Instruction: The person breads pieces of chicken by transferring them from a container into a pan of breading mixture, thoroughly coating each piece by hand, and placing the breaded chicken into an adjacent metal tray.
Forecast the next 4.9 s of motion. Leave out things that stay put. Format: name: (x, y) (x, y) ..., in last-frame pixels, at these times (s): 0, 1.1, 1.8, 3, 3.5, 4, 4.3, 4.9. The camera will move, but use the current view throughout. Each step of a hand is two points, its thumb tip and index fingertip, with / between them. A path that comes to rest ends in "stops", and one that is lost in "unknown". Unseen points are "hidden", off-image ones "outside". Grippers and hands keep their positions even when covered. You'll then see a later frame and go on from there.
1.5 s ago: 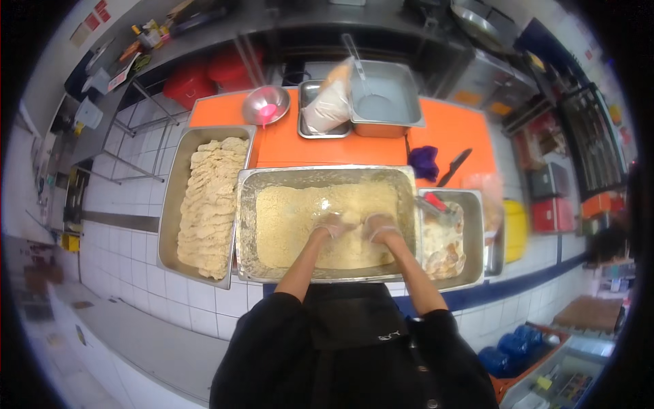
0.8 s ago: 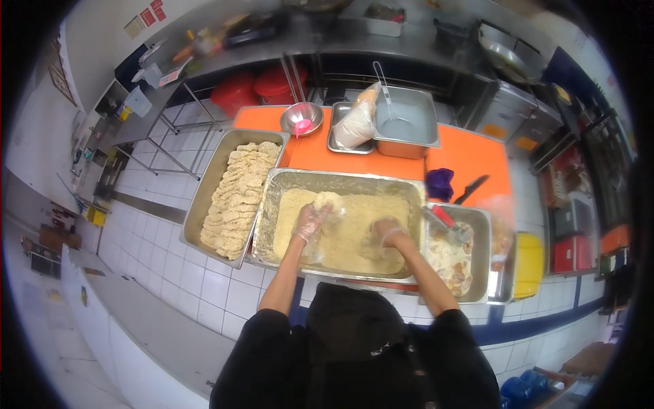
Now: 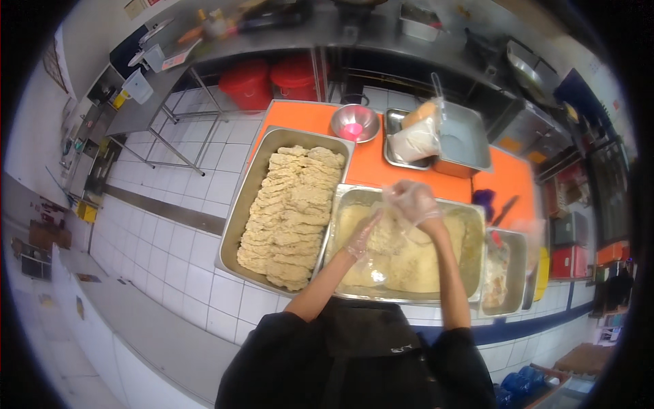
red-handled metal tongs: (498, 242) (498, 242) (503, 246) (492, 258) (486, 263) (493, 255) (502, 249) (499, 259)
chicken piece: (380, 235) (327, 157) hidden hidden hidden hidden hidden hidden
chicken piece: (390, 225) (330, 152) hidden hidden hidden hidden hidden hidden
left hand: (379, 212)/(383, 212) (380, 207)/(381, 202) (407, 252)/(406, 249) (500, 244)/(496, 243) (495, 250)/(485, 259) (505, 242)/(493, 246) (515, 225)/(500, 239) (510, 245)/(500, 249)
right hand: (386, 200)/(396, 199) (397, 230)/(380, 229) (500, 249)/(495, 258) (503, 285)/(501, 286) stops

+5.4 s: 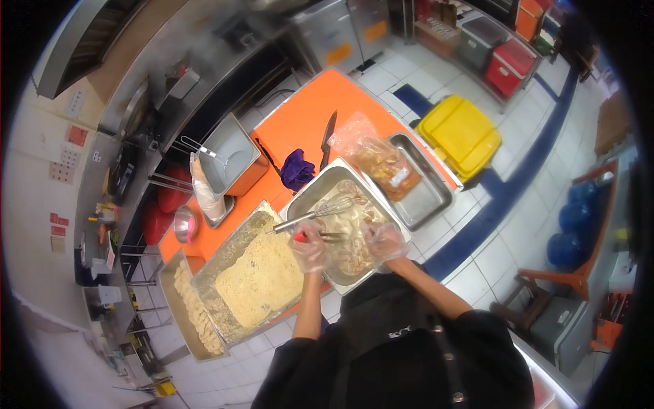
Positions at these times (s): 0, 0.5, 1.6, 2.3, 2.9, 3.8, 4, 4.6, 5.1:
red-handled metal tongs: (320, 237) (330, 218) (326, 224) (235, 270) (275, 270) (315, 252) (321, 254) (317, 214) (270, 235)
chicken piece: hidden hidden (356, 243) (308, 251) (297, 258) (284, 267) stops
chicken piece: hidden hidden hidden hidden hidden hidden hidden (348, 207) (318, 235)
left hand: (299, 226)/(305, 230) (320, 204)/(315, 207) (306, 205)/(312, 215) (188, 265)/(208, 267) (260, 260)/(276, 256) (308, 240)/(317, 243) (313, 245)/(322, 246) (299, 202)/(303, 211) (231, 225)/(248, 226)

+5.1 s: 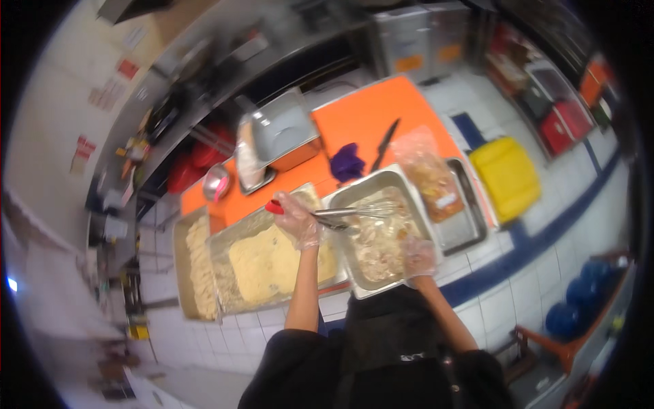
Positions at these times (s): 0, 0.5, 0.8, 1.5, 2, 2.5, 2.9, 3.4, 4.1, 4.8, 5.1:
red-handled metal tongs: (312, 217) (270, 270) (278, 267) (356, 208) stops
chicken piece: (352, 232) (293, 257) (292, 255) (292, 255) (292, 255) hidden hidden hidden hidden hidden hidden
left hand: (279, 195)/(295, 201) (266, 268)/(268, 275) (264, 259)/(274, 261) (270, 261)/(270, 266) (287, 270)/(293, 268) (275, 252)/(276, 255) (296, 233)/(296, 235) (295, 247)/(292, 245) (298, 247)/(301, 255) (302, 253)/(293, 250) (306, 252)/(309, 255)
right hand: (406, 243)/(408, 242) (413, 239)/(413, 244) (413, 240)/(417, 241) (325, 262)/(336, 268) (322, 256)/(328, 258) (324, 240)/(331, 239) (313, 237)/(321, 239) (299, 253)/(304, 250) (313, 238)/(323, 240) (303, 244)/(307, 241) (313, 246)/(317, 246)

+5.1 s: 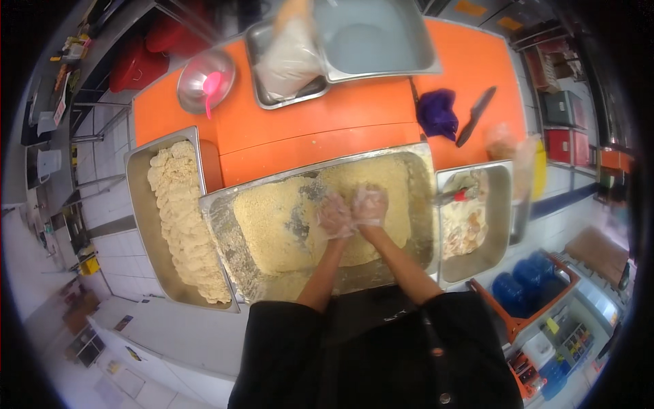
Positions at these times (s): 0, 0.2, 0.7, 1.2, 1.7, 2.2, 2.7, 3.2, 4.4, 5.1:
chicken piece: hidden hidden hidden hidden hidden hidden hidden hidden (374, 206) (331, 231)
chicken piece: hidden hidden hidden hidden hidden hidden hidden hidden (330, 221) (323, 253)
left hand: (339, 200)/(336, 201) (334, 194)/(331, 198) (334, 223)/(325, 218) (325, 227)/(315, 226) (311, 185)/(306, 181) (334, 187)/(325, 184) (335, 177)/(321, 176) (327, 207)/(317, 205) (339, 228)/(317, 211) (285, 241)/(315, 213)
right hand: (356, 198)/(359, 197) (349, 189)/(355, 191) (359, 225)/(364, 210) (365, 233)/(374, 227) (349, 184)/(354, 181) (354, 197)/(360, 192) (346, 192)/(350, 190) (363, 206)/(366, 204) (377, 216)/(379, 208) (300, 244)/(313, 221)

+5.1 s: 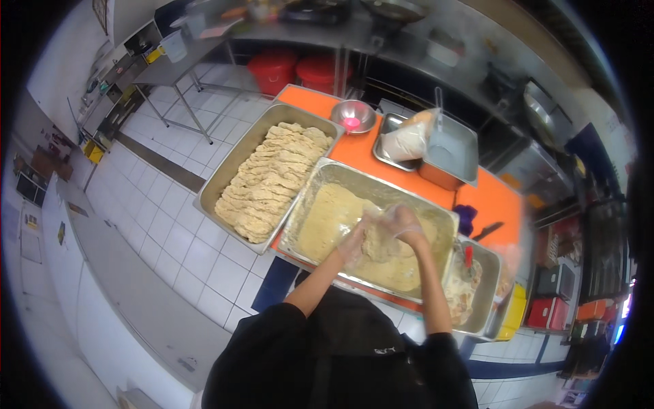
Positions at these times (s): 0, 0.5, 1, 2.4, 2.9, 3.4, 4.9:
red-handled metal tongs: (469, 259) (469, 259) (469, 259) (447, 270) (462, 257) (463, 259) (468, 250)
chicken piece: (384, 239) (304, 127) (311, 135) hidden hidden hidden hidden
chicken piece: (374, 246) (297, 131) (304, 135) hidden hidden hidden hidden
left hand: (368, 213)/(385, 219) (308, 129)/(299, 122) (314, 142)/(304, 147) (468, 275)/(466, 269) (483, 264)/(467, 262) (481, 255)/(471, 257) (495, 233)/(483, 247)
right hand: (378, 219)/(388, 216) (371, 213)/(370, 219) (371, 227)/(365, 231) (450, 285)/(450, 278) (474, 306)/(472, 304) stops

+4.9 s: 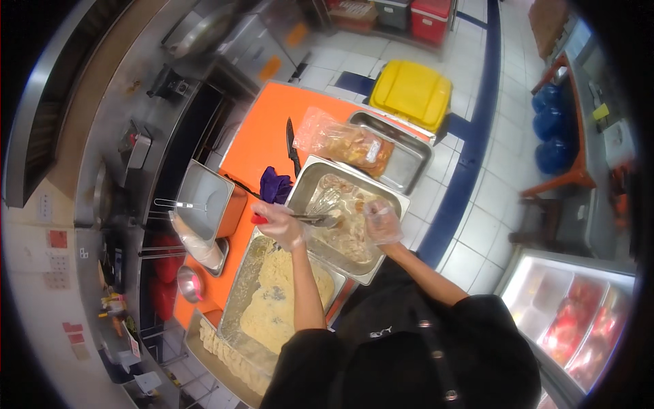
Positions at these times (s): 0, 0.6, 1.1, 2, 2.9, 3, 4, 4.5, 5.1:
red-handled metal tongs: (293, 219) (318, 225) (325, 231) (327, 230) (327, 235) (324, 237) (309, 247) (270, 328) (325, 231)
chicken piece: hidden hidden hidden hidden hidden hidden (347, 250) (272, 290) (291, 290)
left hand: (265, 200)/(284, 211) (311, 204)/(313, 212) (315, 207)/(317, 217) (316, 208)/(316, 211) (307, 213)/(299, 214) (308, 214)/(302, 214) (279, 232)/(283, 233) (249, 342)/(259, 334) (313, 221)/(321, 225)

